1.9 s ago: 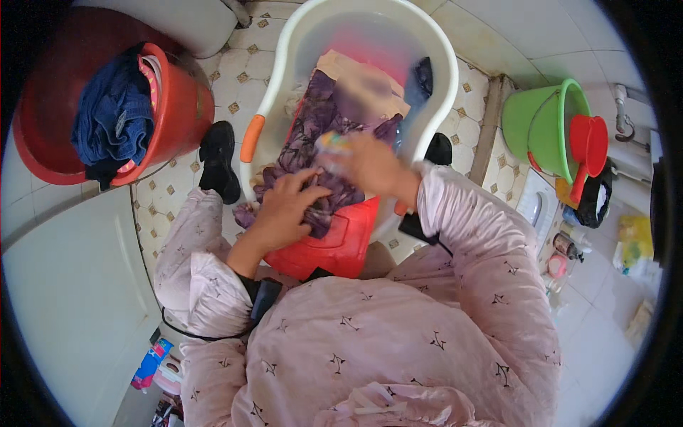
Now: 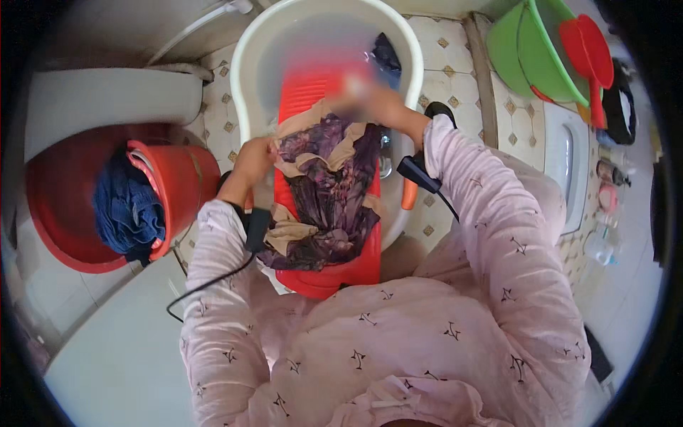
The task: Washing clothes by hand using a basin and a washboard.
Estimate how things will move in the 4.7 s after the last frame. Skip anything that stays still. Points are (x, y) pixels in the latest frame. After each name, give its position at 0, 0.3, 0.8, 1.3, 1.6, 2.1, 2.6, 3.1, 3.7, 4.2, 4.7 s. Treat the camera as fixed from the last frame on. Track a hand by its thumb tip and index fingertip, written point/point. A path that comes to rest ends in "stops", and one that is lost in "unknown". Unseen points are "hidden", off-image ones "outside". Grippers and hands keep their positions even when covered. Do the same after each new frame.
purple patterned garment with beige trim: (323, 192) (333, 206) (327, 207) (331, 206) (327, 209) (333, 197) (318, 205) (294, 220) (294, 197) (311, 187) (306, 178)
soap bar in colorful wrapper: (354, 90) (354, 105) (358, 110) (344, 115) (338, 134) (358, 229) (311, 248) (323, 250) stops
left hand: (279, 155)/(274, 153) (266, 210)/(271, 215) (255, 250)/(258, 258) (283, 236)/(275, 241) (307, 255)/(287, 222) (299, 202)/(306, 184) (286, 189)/(292, 167) (192, 189)/(215, 181) (226, 127)/(252, 119) (248, 118)/(270, 114) (259, 122)/(287, 117)
right hand: (352, 90)/(353, 78) (347, 122)/(343, 103) (350, 133)/(349, 122) (340, 133)/(332, 123) (353, 155)/(341, 141) (369, 233)/(353, 214) (337, 257)/(314, 244) (314, 197)/(310, 170) (247, 146)/(255, 135) (266, 121)/(278, 121) (283, 104)/(278, 113)

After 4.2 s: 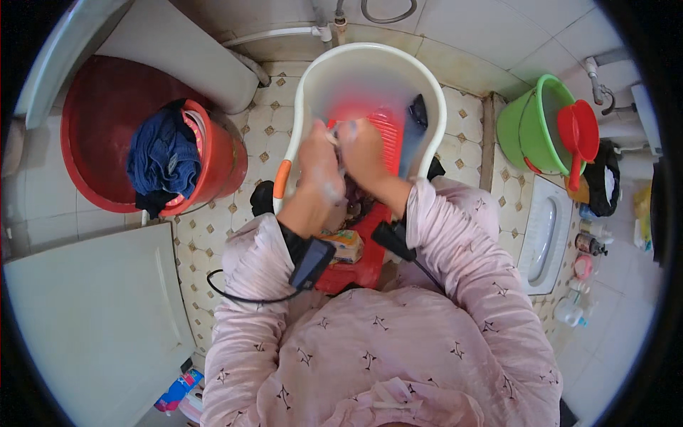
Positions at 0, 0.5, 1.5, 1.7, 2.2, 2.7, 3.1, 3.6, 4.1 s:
purple patterned garment with beige trim: (347, 187) (346, 178) (337, 187) (339, 190) (331, 170) (317, 160) (322, 159) (324, 181) (334, 169)
left hand: (315, 122)/(331, 125) (327, 126)/(347, 129) (306, 130)/(332, 131) (323, 129)/(338, 130) (267, 133)/(290, 111) (254, 116)/(267, 111) (264, 112)/(278, 112) (298, 121)/(312, 122) (313, 110)/(334, 107)
right hand: (334, 127)/(339, 131) (347, 120)/(338, 126) (321, 131)/(335, 125) (322, 118)/(334, 113) (358, 150)/(356, 133) (337, 163)/(339, 147) (341, 108)/(330, 108) (317, 141)/(323, 137) (339, 96)/(343, 94)

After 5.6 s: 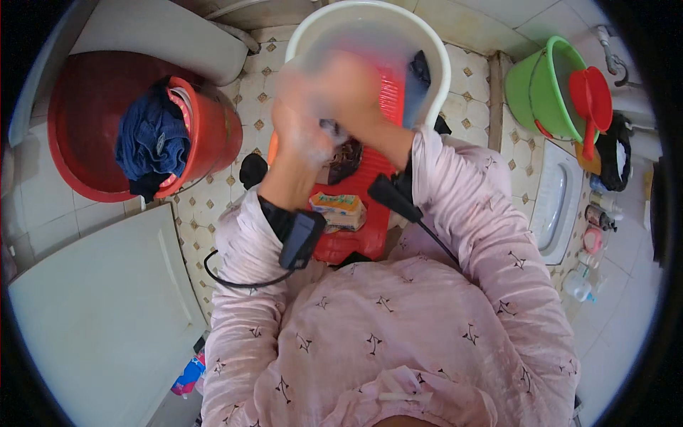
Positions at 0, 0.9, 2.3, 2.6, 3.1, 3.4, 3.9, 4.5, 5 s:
purple patterned garment with beige trim: (339, 147) (328, 135) (320, 144) (311, 152) (325, 119) (323, 114) (319, 125) (314, 139) (319, 150)
left hand: (287, 71)/(311, 74) (291, 64)/(316, 71) (309, 76)/(330, 80) (304, 74)/(326, 73) (290, 70)/(313, 70) (294, 60)/(307, 60) (287, 72)/(304, 76) (260, 61)/(306, 60) (297, 82)/(326, 82)
right hand: (312, 87)/(320, 85) (321, 60)/(330, 76) (307, 85)/(324, 89) (301, 96)/(321, 101) (351, 57)/(345, 51) (329, 68)/(329, 59) (289, 139)/(305, 130) (312, 125)/(288, 90) (297, 100)/(296, 85)

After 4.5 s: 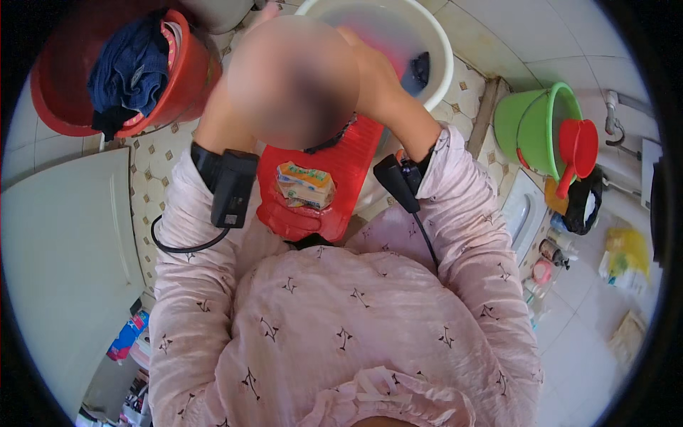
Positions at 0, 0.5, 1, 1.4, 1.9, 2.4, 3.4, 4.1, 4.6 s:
purple patterned garment with beige trim: (312, 101) (312, 115) (314, 81) (328, 77) (299, 80) (341, 75) (411, 55) (334, 80) (354, 63)
left hand: (285, 5)/(332, 20) (311, 41)/(339, 50) (298, 42)/(321, 45) (292, 20)/(327, 27) (301, 52)/(305, 62) (329, 61)/(345, 53) (352, 62)/(352, 64) (326, 18)/(347, 26) (313, 32)/(336, 42)
right hand: (313, 87)/(303, 44) (310, 56)/(315, 40) (305, 75)/(311, 68) (329, 52)/(335, 44) (307, 79)/(311, 67) (351, 61)/(361, 47) (493, 13)/outside (352, 97)/(350, 61) (375, 43)/(371, 11)

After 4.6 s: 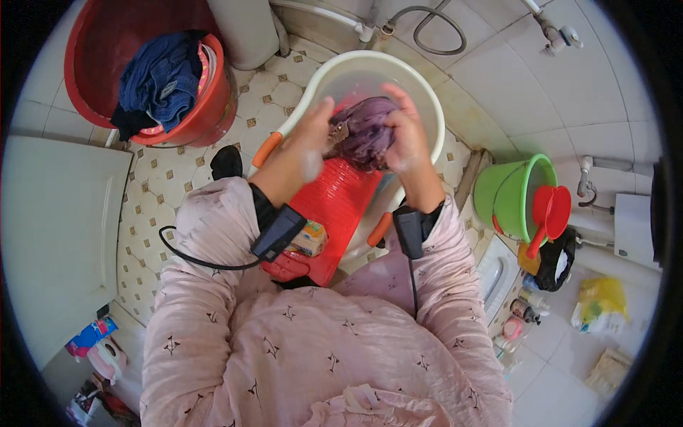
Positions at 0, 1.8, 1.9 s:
left hand: (335, 98)/(350, 109) (368, 161)/(362, 156) (366, 147)/(359, 145)

